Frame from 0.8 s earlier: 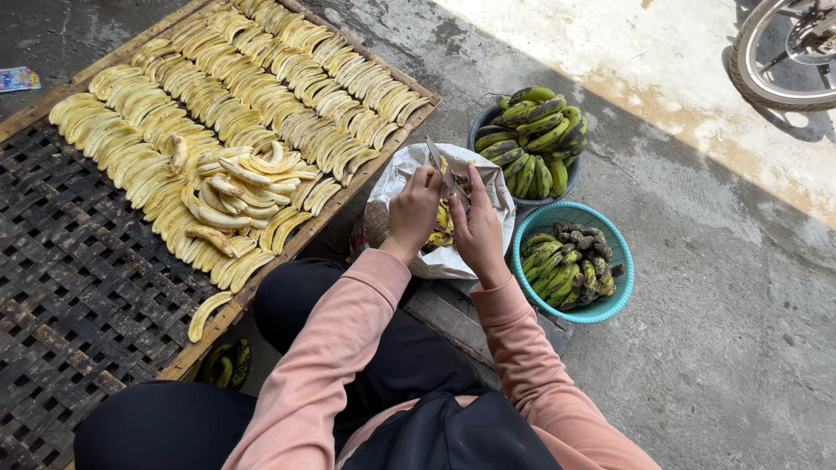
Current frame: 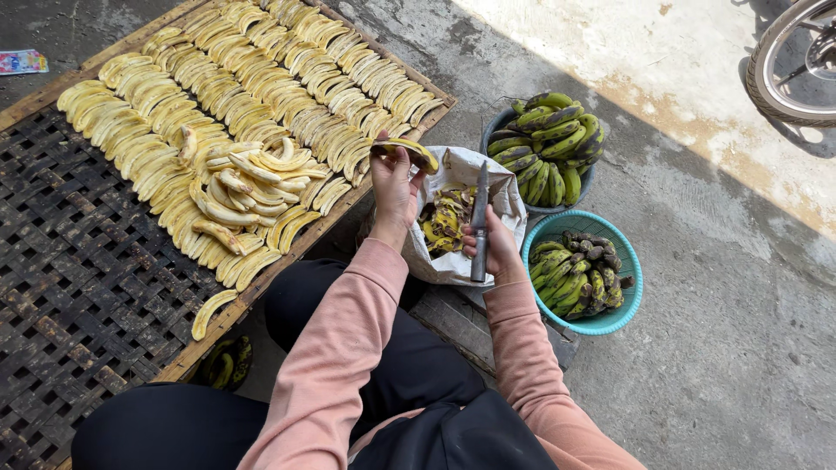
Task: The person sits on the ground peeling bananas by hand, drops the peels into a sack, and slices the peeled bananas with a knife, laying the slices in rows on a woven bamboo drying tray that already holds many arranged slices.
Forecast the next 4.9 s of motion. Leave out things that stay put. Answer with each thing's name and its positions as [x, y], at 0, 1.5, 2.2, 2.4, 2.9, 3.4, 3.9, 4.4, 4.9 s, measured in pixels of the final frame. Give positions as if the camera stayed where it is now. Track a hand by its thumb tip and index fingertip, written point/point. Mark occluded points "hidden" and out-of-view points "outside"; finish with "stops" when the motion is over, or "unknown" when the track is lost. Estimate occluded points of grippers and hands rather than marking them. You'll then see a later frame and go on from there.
kitchen knife: [479, 222] [475, 136] [472, 159] [465, 158] [527, 131] [475, 159] [515, 172] [490, 159] [478, 144]
ripe banana: [406, 150] [450, 172] [440, 181] [435, 175] [436, 191] [449, 180] [434, 171] [437, 172] [430, 165]
banana peel: hidden hidden hidden hidden [481, 161] [459, 175] [466, 189] [454, 228] [454, 228]
left hand: [406, 151]/[392, 138] [455, 182]/[452, 162] [429, 170]/[444, 184] [427, 163]/[425, 168] [451, 194]/[450, 175] [458, 188]/[453, 177] [445, 170]/[433, 159] [448, 186]/[430, 144] [442, 179]/[427, 140]
right hand: [489, 202]/[474, 207] [461, 161]/[457, 161] [453, 168]/[448, 167] [448, 177]/[449, 175] [505, 152]/[503, 157] [458, 182]/[462, 169] [491, 178]/[486, 179] [465, 181]/[469, 165] [455, 165]/[457, 161]

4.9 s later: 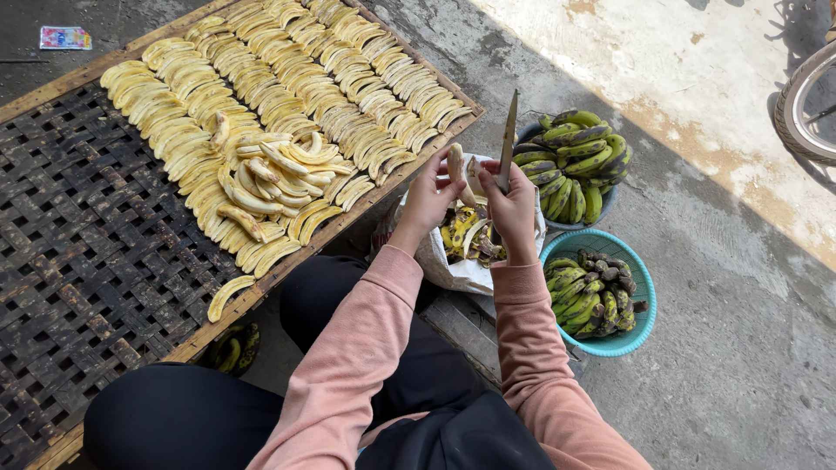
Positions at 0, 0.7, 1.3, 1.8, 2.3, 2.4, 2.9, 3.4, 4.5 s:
kitchen knife: [506, 154] [524, 188] [404, 219] [390, 218] [373, 187] [370, 181] [353, 149] [557, 258] [547, 381]
ripe banana: [456, 171] [398, 157] [379, 183] [377, 185] [375, 189] [370, 190] [333, 175] hidden hidden
ripe banana: hidden hidden hidden hidden hidden hidden hidden [515, 348] [516, 327]
left hand: [467, 185]/[455, 146] [398, 151]/[387, 133] [350, 155]/[367, 147] [352, 162]/[368, 157] [357, 164]/[370, 158] [356, 169]/[366, 159] [343, 156]/[337, 146] [319, 106]/[277, 107] [528, 350]/[502, 330]
right hand: [481, 173]/[483, 169] [487, 206]/[492, 194] [413, 231]/[407, 199] [398, 225]/[390, 195] [383, 210]/[377, 178] [381, 210]/[373, 175] [372, 175]/[365, 132] [539, 270]/[566, 253] [542, 349]/[534, 353]

